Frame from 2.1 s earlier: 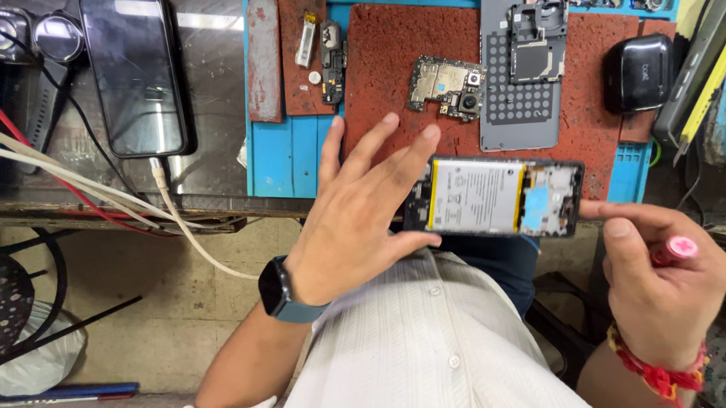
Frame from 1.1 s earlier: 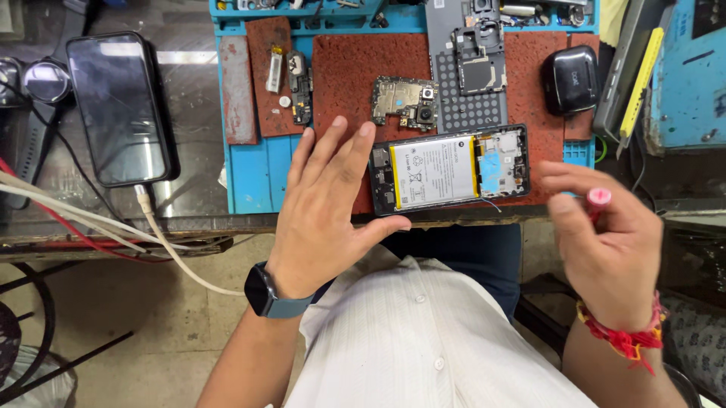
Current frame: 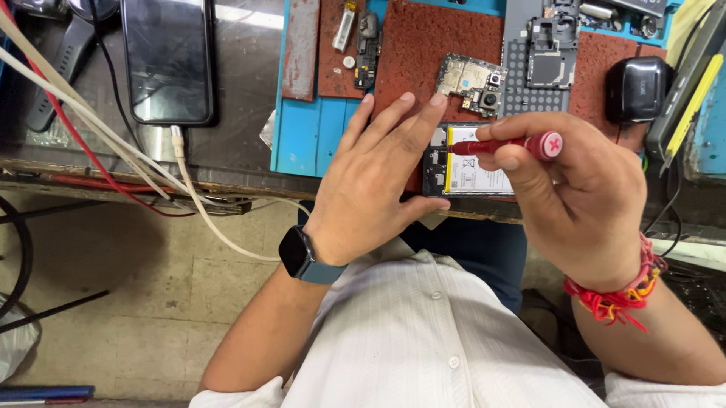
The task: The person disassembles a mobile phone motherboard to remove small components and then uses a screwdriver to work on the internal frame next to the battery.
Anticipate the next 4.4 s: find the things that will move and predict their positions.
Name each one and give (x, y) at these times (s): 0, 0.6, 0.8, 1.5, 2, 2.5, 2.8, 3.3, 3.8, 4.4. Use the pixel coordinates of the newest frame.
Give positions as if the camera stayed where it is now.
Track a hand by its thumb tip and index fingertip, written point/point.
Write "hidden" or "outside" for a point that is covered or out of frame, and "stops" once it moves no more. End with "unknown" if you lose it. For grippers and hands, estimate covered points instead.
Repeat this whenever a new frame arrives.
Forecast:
opened phone frame with battery: (488, 162) (485, 168) (495, 159) (485, 158) (488, 158) (491, 160) (502, 163) stops
red screwdriver: (499, 146) (476, 129) (471, 141) (453, 141) (457, 141) (459, 142) (472, 154) (557, 194) (585, 274) (518, 170)
left hand: (446, 209)/(440, 98) (446, 210)/(438, 99) (445, 209)/(436, 101) (444, 210)/(431, 98) (442, 206)/(430, 98) (444, 211)/(435, 100) (453, 209)/(441, 106) (448, 208)/(445, 160) (441, 207)/(453, 160) (449, 206)/(449, 118)
right hand: (502, 145)/(500, 135) (467, 128)/(480, 113) (452, 159)/(478, 139) (447, 179)/(444, 126) (462, 171)/(433, 114) (462, 167)/(448, 108) (476, 180)/(462, 152) (588, 173)/(583, 133) (623, 259)/(605, 229) (511, 174)/(533, 153)

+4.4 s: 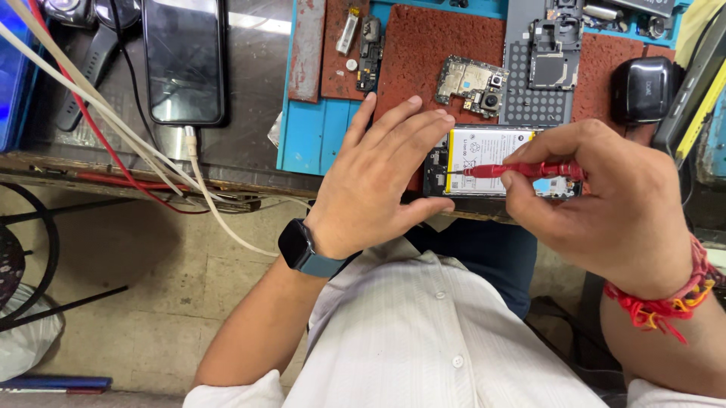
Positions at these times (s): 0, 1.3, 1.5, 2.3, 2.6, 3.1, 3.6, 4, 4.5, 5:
opened phone frame with battery: (503, 161) (492, 173) (469, 171) (466, 167) (474, 158) (487, 166) (499, 158) (499, 158) (491, 158) (489, 154)
red screwdriver: (516, 171) (471, 170) (467, 173) (467, 173) (468, 172) (492, 157) (518, 182) (491, 195) (485, 194) (464, 196)
left hand: (449, 207)/(448, 120) (452, 207)/(448, 117) (453, 208)/(449, 118) (453, 206)/(453, 122) (452, 211)/(454, 131) (442, 166)/(433, 159) (414, 118)/(418, 93) (415, 138)/(431, 93) (435, 173)/(434, 112) (439, 204)/(435, 131)
right hand: (509, 175)/(531, 154) (481, 188)/(451, 148) (486, 191)/(457, 149) (491, 193)/(473, 166) (495, 191)/(488, 175) (502, 171)/(517, 166) (514, 191)/(534, 160) (491, 211)/(504, 185) (485, 208)/(500, 184) (476, 212)/(493, 190)

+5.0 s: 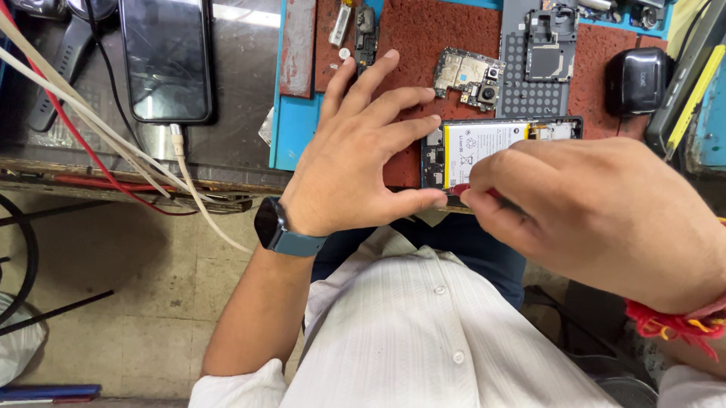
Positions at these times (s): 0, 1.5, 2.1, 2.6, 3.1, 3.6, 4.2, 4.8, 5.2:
opened phone frame with battery: (490, 147) (492, 139) (493, 139) (490, 141) (493, 162) (467, 167) (465, 173) (487, 161) (501, 156)
red screwdriver: (465, 190) hidden (463, 192) (458, 184) (496, 146) (485, 139) (456, 147) (487, 144) (544, 154)
left hand: (438, 200)/(434, 125) (434, 210)/(439, 125) (433, 208)/(438, 125) (436, 208)/(438, 157) (435, 209)/(446, 104) (434, 207)/(446, 107) (434, 207)/(443, 113) (434, 210)/(444, 123) (431, 213)/(441, 130)
right hand: (478, 207)/(494, 184) (488, 218)/(467, 181) (480, 223)/(458, 177) (484, 217)/(477, 189) (484, 165)/(492, 126) (475, 157)/(489, 123) (479, 162)/(460, 114) (482, 161)/(477, 139) (537, 166)/(556, 145)

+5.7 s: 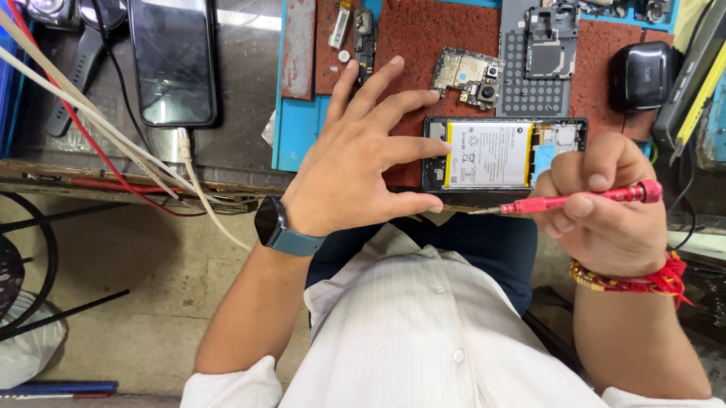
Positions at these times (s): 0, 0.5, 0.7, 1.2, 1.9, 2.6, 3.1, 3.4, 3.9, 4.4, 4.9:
red screwdriver: (573, 201) (649, 209) (649, 205) (619, 200) (562, 250) (506, 236) (599, 238) (626, 222) (629, 217) (631, 215) (634, 210)
phone motherboard with cameras: (467, 77) (477, 73) (482, 70) (479, 75) stops
left hand: (436, 209)/(444, 155) (435, 199)/(447, 161) (431, 185)/(450, 159) (429, 185)/(447, 160) (429, 197)/(448, 162) (434, 199)/(453, 166) (440, 199)/(430, 197) (450, 201)/(438, 190) (457, 194)/(447, 167) (457, 191)/(447, 166) (410, 104)/(401, 99)
right hand: (581, 206)/(608, 201) (690, 219)/(713, 219) (691, 196)/(705, 213) (636, 186)/(636, 187) (549, 249)/(566, 244) (474, 227)/(502, 230) (561, 223)/(593, 228) (602, 199)/(628, 216) (607, 194)/(628, 210) (612, 194)/(633, 205) (612, 189)/(634, 199)

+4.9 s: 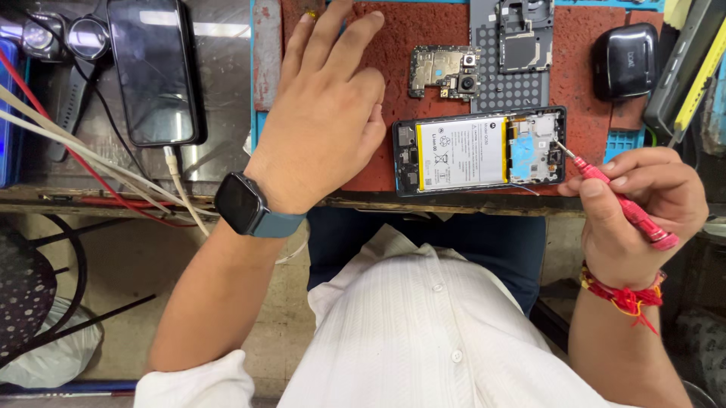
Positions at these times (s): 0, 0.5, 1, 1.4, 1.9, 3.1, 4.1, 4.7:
opened phone frame with battery: (480, 152) (480, 152) (469, 157) (458, 158) (454, 158) (469, 155) (486, 185) (492, 208)
red screwdriver: (618, 197) (619, 197) (478, 149) (461, 145) (457, 144) (626, 160) (520, 217) (543, 231)
left hand: (373, 108)/(363, 104) (370, 149)/(377, 123) (408, 200)/(386, 118) (410, 209)/(388, 122) (408, 207)/(386, 123) (350, 137)/(357, 98) (445, 260)/(414, 171) (374, 233)/(435, 177)
right hand: (594, 177)/(618, 185) (599, 175)/(638, 176) (469, 152)/(485, 122) (449, 153)/(461, 123) (445, 151)/(455, 121) (641, 181)/(638, 158) (507, 214)/(486, 221) (519, 243)/(501, 227)

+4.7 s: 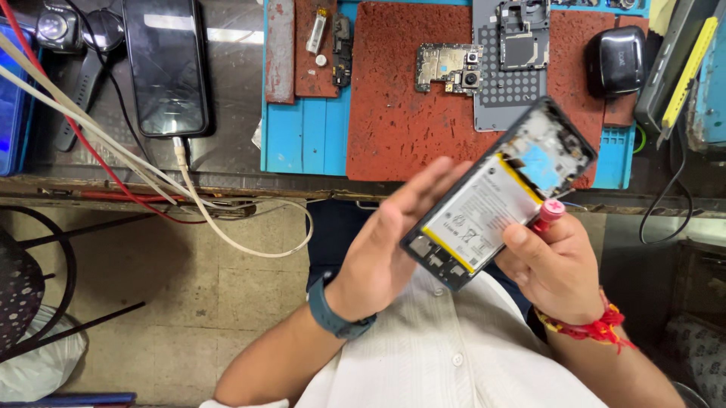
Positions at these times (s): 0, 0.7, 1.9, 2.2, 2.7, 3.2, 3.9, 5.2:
opened phone frame with battery: (499, 193) (455, 131) (454, 128) (447, 124) (412, 119) (316, 144) (338, 150) (440, 173)
red screwdriver: (547, 216) (468, 241) (455, 201) (456, 208) (569, 203) (455, 130) (469, 222) (589, 209)
small black phone sub-board: hidden (429, 224) (424, 219) (424, 216) (497, 192) (410, 135) (398, 124) (398, 124)
left hand: (389, 211)/(444, 162) (394, 167)/(448, 127) (410, 162)/(447, 116) (404, 157)/(441, 115) (349, 153)/(398, 124) (266, 182)/(309, 136) (367, 210)/(339, 139) (430, 197)/(444, 206)
right hand: (524, 229)/(506, 214) (432, 248)/(450, 230) (427, 233)/(444, 202) (430, 235)/(450, 208) (497, 206)/(517, 199) (426, 136)/(436, 123) (437, 225)/(422, 221) (548, 205)/(540, 173)

